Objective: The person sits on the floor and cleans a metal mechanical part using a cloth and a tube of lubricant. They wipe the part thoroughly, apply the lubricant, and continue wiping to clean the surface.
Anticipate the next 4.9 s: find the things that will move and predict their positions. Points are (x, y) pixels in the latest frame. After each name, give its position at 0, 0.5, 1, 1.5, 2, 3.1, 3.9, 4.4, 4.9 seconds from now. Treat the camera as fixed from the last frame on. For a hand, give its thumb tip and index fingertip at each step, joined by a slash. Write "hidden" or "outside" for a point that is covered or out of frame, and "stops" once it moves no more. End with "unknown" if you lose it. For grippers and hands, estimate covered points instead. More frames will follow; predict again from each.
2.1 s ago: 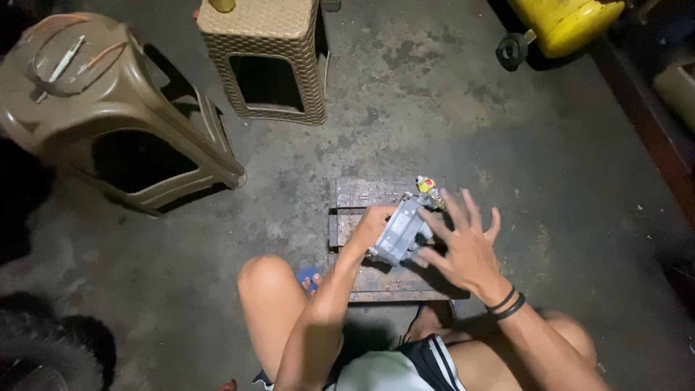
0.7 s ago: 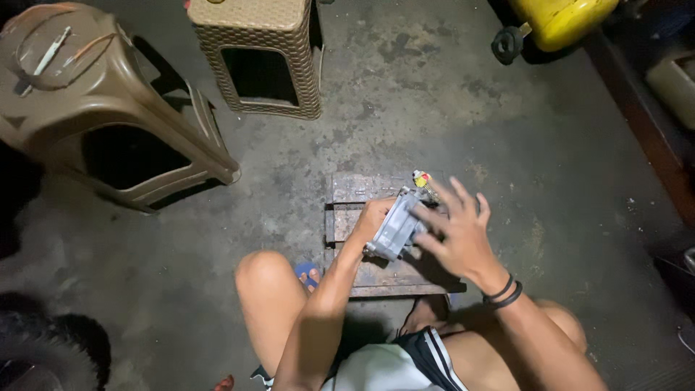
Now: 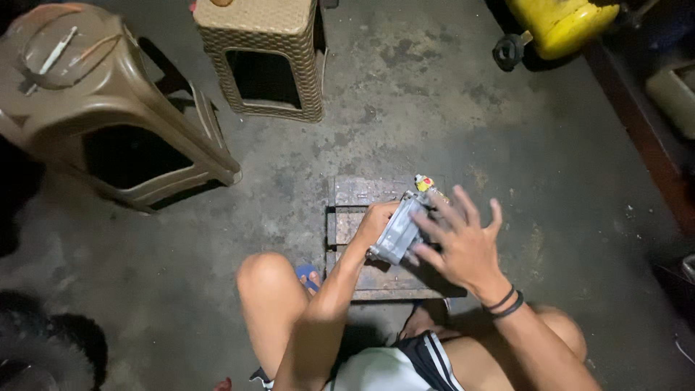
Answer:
right hand: (415, 247)/(411, 216) (416, 249)/(411, 217) (417, 232)/(417, 206) (416, 230)/(416, 203) (413, 243)/(408, 213) (399, 274)/(395, 232) (407, 269)/(401, 232) (413, 265)/(409, 230) (411, 267)/(416, 236)

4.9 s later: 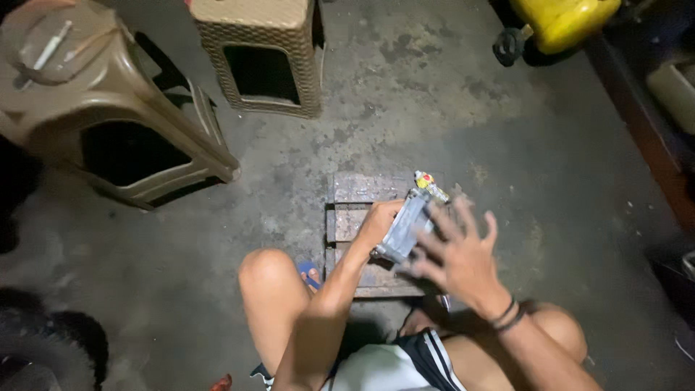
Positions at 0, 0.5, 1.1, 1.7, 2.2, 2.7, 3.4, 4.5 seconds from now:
right hand: (411, 264)/(415, 232) (411, 272)/(410, 230) (406, 286)/(401, 241) (410, 258)/(411, 214) (407, 268)/(406, 221) (394, 280)/(396, 236) (397, 282)/(394, 238) (402, 270)/(412, 230)

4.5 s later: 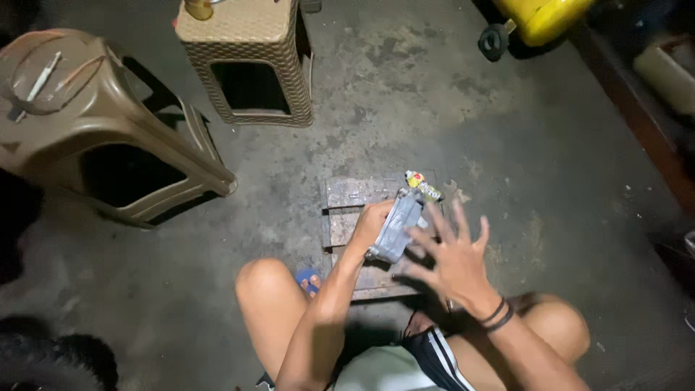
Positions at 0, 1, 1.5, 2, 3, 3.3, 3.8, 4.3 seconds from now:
right hand: (398, 270)/(405, 229) (403, 296)/(402, 249) (402, 288)/(402, 241) (403, 270)/(407, 228) (406, 253)/(409, 209) (404, 263)/(404, 217) (397, 276)/(394, 234) (393, 277)/(386, 234)

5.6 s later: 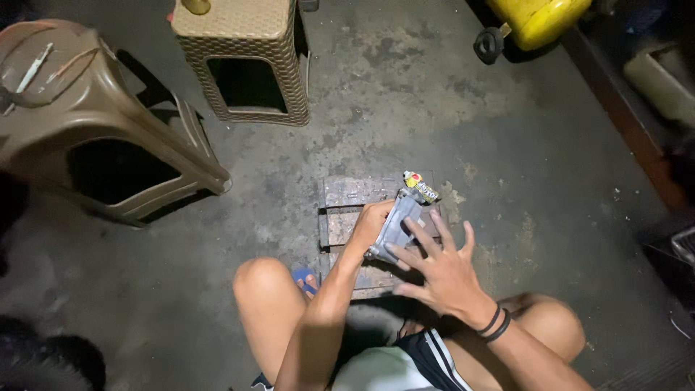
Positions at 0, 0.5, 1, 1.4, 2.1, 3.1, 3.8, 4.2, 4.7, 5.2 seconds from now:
right hand: (393, 290)/(387, 248) (401, 285)/(397, 243) (400, 295)/(396, 253) (396, 294)/(393, 249) (389, 287)/(386, 247) (390, 281)/(384, 246) (390, 282)/(385, 243) (387, 284)/(384, 243) (391, 269)/(390, 228) (395, 259)/(393, 213)

